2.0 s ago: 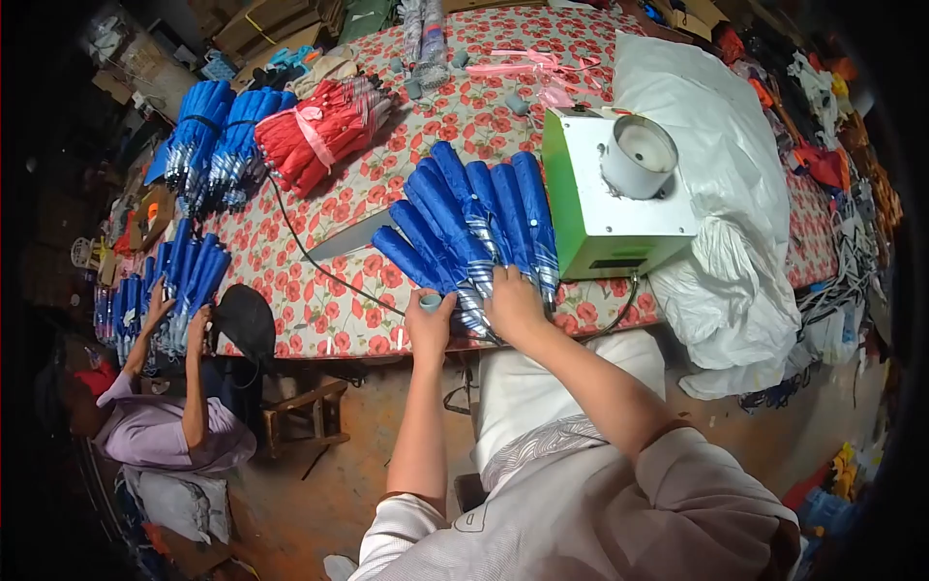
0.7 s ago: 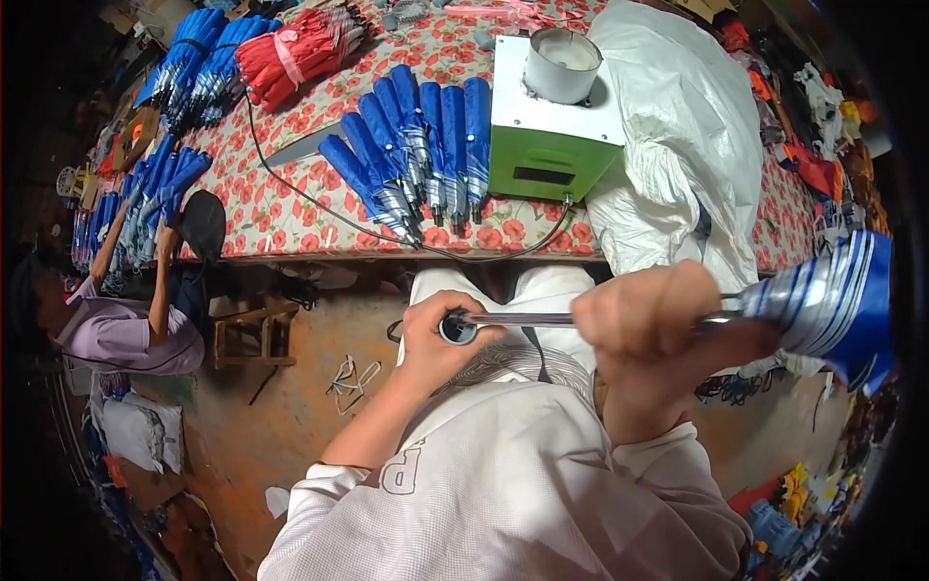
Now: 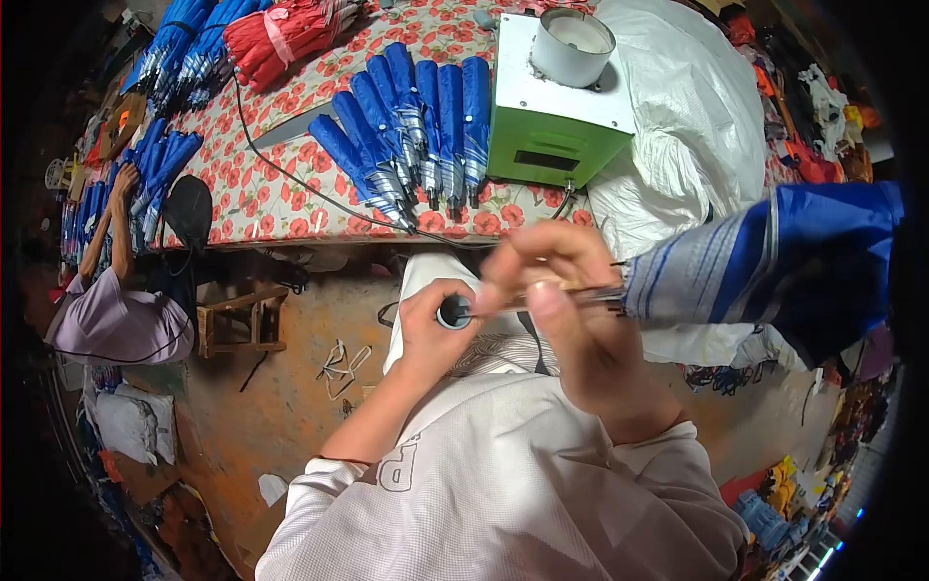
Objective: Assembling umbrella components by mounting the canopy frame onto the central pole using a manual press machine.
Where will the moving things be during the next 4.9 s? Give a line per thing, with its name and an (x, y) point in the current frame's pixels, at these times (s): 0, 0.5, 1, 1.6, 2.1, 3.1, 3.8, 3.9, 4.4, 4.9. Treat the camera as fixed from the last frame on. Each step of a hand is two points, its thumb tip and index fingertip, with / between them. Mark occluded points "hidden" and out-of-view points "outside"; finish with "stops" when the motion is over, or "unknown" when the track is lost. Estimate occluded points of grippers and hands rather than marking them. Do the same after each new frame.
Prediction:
blue folding umbrella with silver trim: (718, 270) (735, 211) (828, 168) hidden hidden (797, 182) (547, 172) (436, 147) (251, 182) (225, 172)
gray plastic umbrella handle: (454, 312) (464, 308) (485, 303) outside (588, 46) (493, 305) (458, 316) (394, 285) (268, 222) (247, 201)
left hand: (485, 316)/(472, 304) (493, 306)/(477, 293) (520, 311)/(503, 279) (549, 350)/(549, 292) (506, 324)/(495, 275) (516, 307)/(506, 296) (483, 321)/(471, 306) (465, 294)/(458, 288) (276, 212)/(249, 218) (439, 300)/(431, 275)
right hand: (583, 283)/(550, 298) (547, 294)/(539, 285) (754, 188)/(640, 296) unknown

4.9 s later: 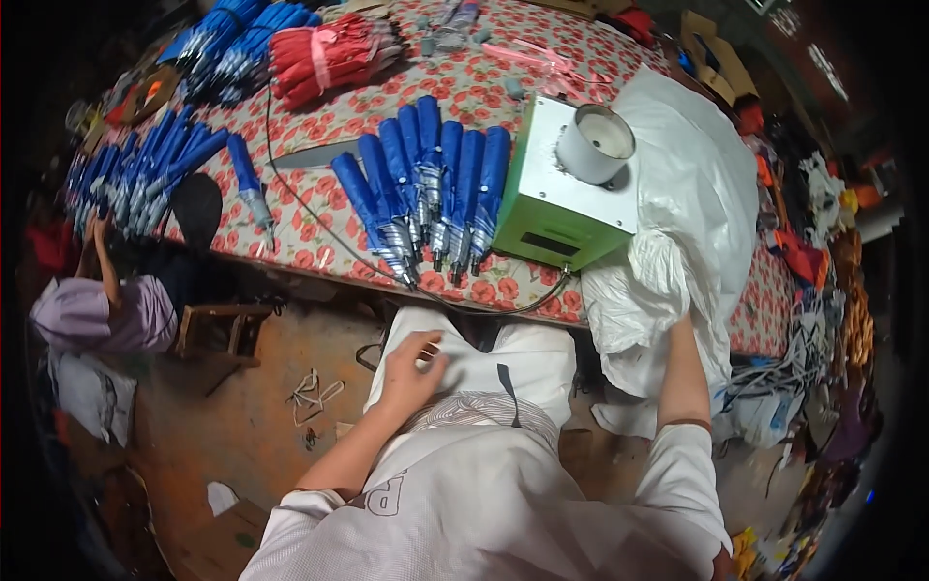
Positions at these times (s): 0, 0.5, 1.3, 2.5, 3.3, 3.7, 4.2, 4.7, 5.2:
blue folding umbrella with silver trim: (466, 199) (466, 199) (461, 193) (737, 458) (658, 441) (662, 378) (710, 359) (869, 224) outside
gray plastic umbrella handle: hidden (685, 335) (406, 382) (451, 384) (449, 377) (446, 379) (461, 369) (563, 239) (619, 119)
left hand: (438, 356)/(435, 331) (505, 371)/(513, 355) (434, 387)/(420, 376) (484, 380)/(467, 370) (473, 374)/(461, 368) (474, 376)/(460, 370) (493, 371)/(475, 359) (554, 402)/(546, 345) (538, 385)/(536, 332)
right hand: (676, 269)/(670, 264) (689, 343)/(696, 335) (433, 258)/(458, 253) (707, 483)/(617, 467) (528, 403)/(514, 397) (488, 396)/(511, 381) (668, 419)/(581, 417) (895, 266)/(815, 242) outside/(708, 7)

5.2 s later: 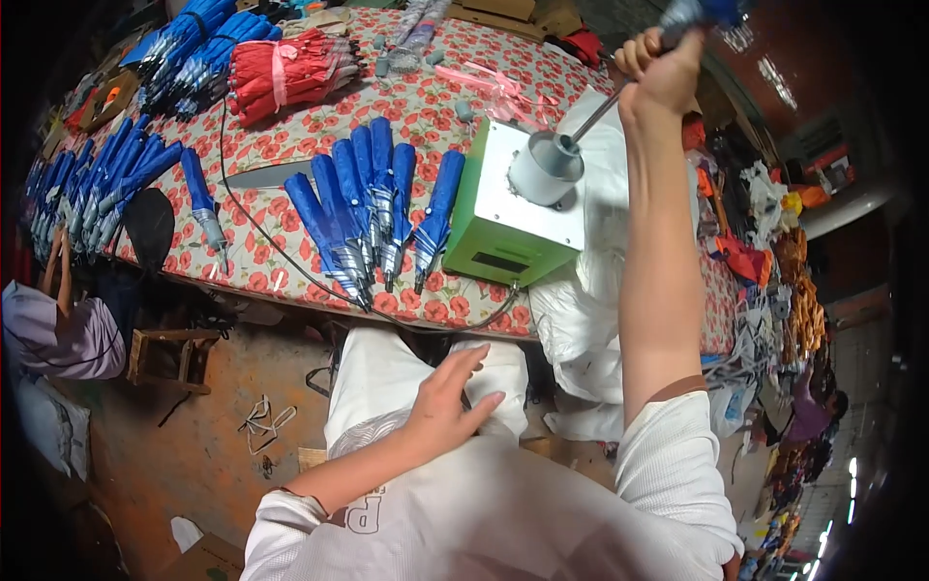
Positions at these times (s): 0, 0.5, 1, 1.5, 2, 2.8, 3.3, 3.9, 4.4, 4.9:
blue folding umbrella with silver trim: (690, 17) (795, 212) (727, 332) (733, 307) (674, 268) (216, 217) (217, 204) stops
gray plastic umbrella handle: (559, 151) (520, 360) (448, 362) (467, 369) (455, 377) (232, 260) (230, 245) stops
gray plastic umbrella handle: hidden hidden hidden hidden hidden hidden hidden (471, 393) (363, 399) (390, 396)
left hand: (499, 400)/(491, 352) (492, 361)/(487, 312) (483, 363)/(469, 351) (489, 394)/(485, 382) (470, 383)/(461, 367) (253, 265)/(232, 258) (424, 382)/(428, 369) (463, 401)/(465, 372) (391, 402)/(380, 395) (414, 394)/(400, 389)
right hand: (687, 26)/(650, 46) (811, 228)/(751, 282) (720, 366)/(640, 387) (705, 369)/(621, 374) (531, 356)/(500, 352) (550, 373)/(551, 368) (610, 313)/(609, 304) (460, 394)/(476, 376) (396, 265)/(405, 274) (393, 361)/(397, 340)

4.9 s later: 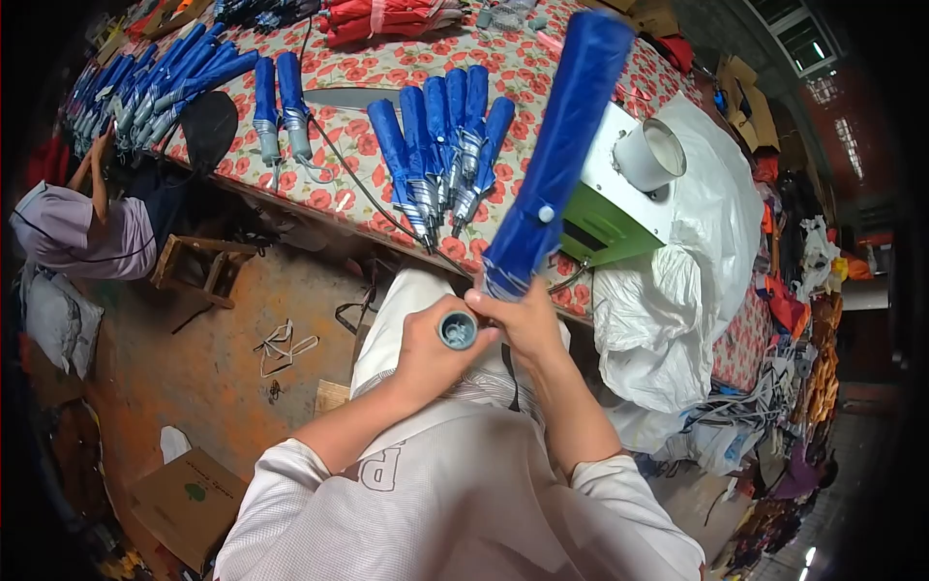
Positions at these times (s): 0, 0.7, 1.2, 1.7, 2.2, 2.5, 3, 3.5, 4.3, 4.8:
blue folding umbrella with silver trim: (555, 167) (796, 411) (729, 358) (738, 321) (739, 333) (738, 327) (782, 384) (741, 359) (779, 387) (741, 392)
gray plastic umbrella handle: (457, 330) (484, 336) (489, 337) (488, 333) (484, 324) (493, 349) (487, 342) stops
left hand: (484, 333)/(471, 325) (511, 341)/(504, 327) (510, 342)/(505, 330) (507, 336)/(498, 325) (507, 329)/(498, 322) (508, 356)/(503, 347) (508, 362)/(504, 350) (507, 344)/(504, 334) stops
right hand: (475, 291)/(482, 271) (769, 418)/(690, 413) (605, 330)/(593, 360) (551, 330)/(561, 321) (549, 334)/(561, 332) (570, 342)/(578, 339) (625, 374)/(636, 372) (555, 354)/(563, 342) (610, 372)/(615, 360) (574, 363)/(580, 357)

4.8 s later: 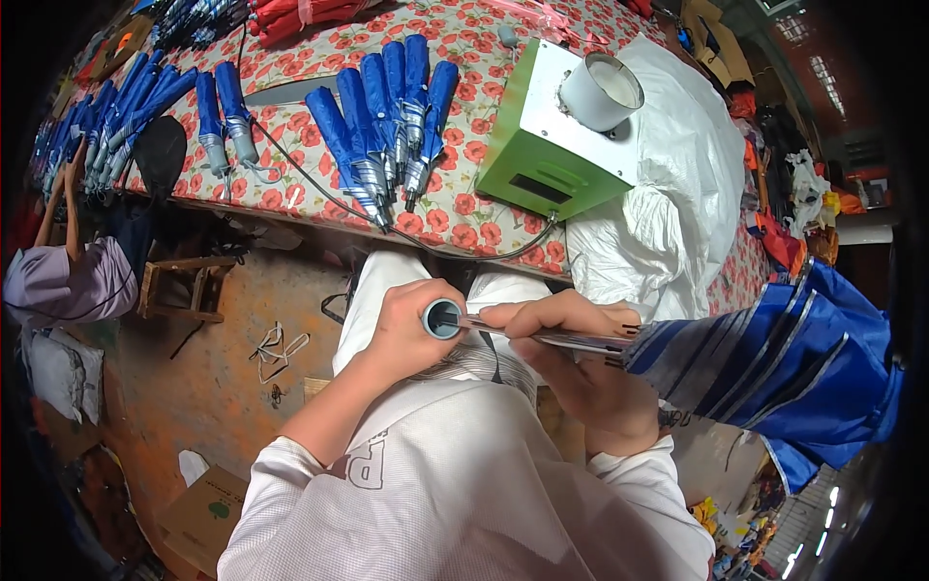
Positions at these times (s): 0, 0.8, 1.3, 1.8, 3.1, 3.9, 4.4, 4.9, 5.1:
blue folding umbrella with silver trim: (733, 363) (740, 291) (738, 289) (732, 296) (738, 248) (735, 341) (774, 377) (828, 237) hidden
gray plastic umbrella handle: (443, 320) (427, 312) (437, 313) (430, 307) (439, 311) (452, 318) (465, 329) (529, 179) (623, 82)
left hand: (461, 324)/(459, 316) (453, 311)/(445, 305) (459, 313)/(451, 306) (458, 306)/(448, 300) (463, 304)/(452, 303) (474, 322)/(468, 311) (492, 336)/(485, 324) (521, 334)/(518, 293) (518, 345)/(521, 303)
right hand: (512, 347)/(518, 339) (498, 320)/(512, 306) (493, 320)/(514, 310) (495, 323)/(509, 302) (503, 304)/(518, 293) (519, 333)/(544, 328) (670, 417)/(628, 412) (857, 273)/(769, 251) unknown

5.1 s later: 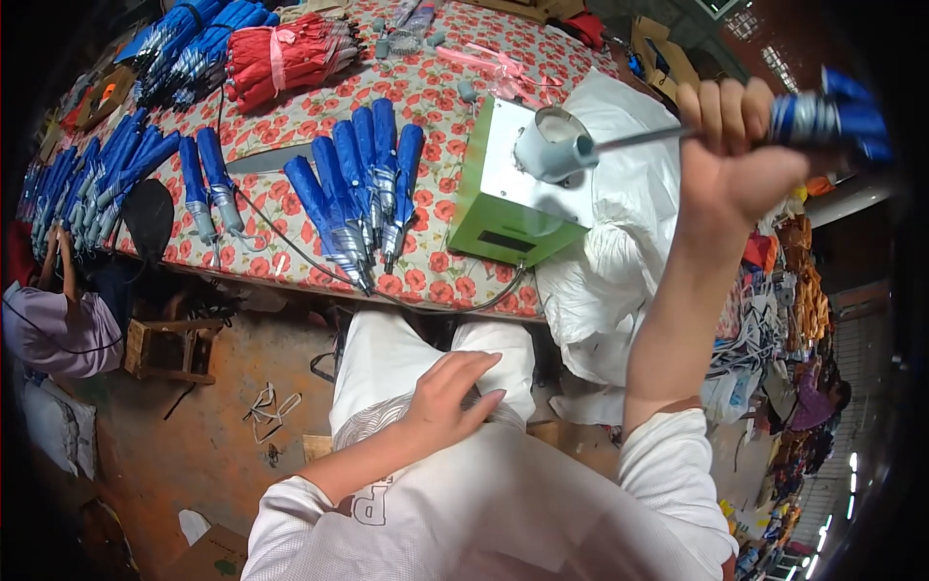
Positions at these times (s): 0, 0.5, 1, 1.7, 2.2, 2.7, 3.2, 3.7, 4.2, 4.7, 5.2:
blue folding umbrella with silver trim: (806, 119) outside (753, 277) (673, 296) (641, 216) (601, 217) (613, 389) (562, 366) (247, 200) (250, 179) (250, 179)
gray plastic umbrella handle: (569, 155) (569, 115) (446, 465) (437, 367) (429, 369) (424, 365) (405, 373) (404, 385) (260, 245) (243, 238) (243, 238)
left hand: (500, 394)/(499, 357) (481, 378)/(482, 348) (476, 418)/(481, 394) (459, 377)/(449, 363) (454, 365)/(441, 356) (440, 371)/(432, 356) (416, 373)/(416, 353) (419, 391)/(413, 372) (290, 259)/(284, 258) (372, 329)/(359, 304) (416, 377)/(414, 354)
right hand: (833, 150)/(763, 141) (721, 6)/(675, 31) (764, 296)/(700, 345) (609, 335)/(545, 377) (670, 279)/(542, 329) (455, 362)/(432, 298) (810, 421)/(769, 327) (746, 304)/(678, 280) (512, 379)/(509, 377) (621, 301)/(629, 299) (628, 286)/(638, 281)

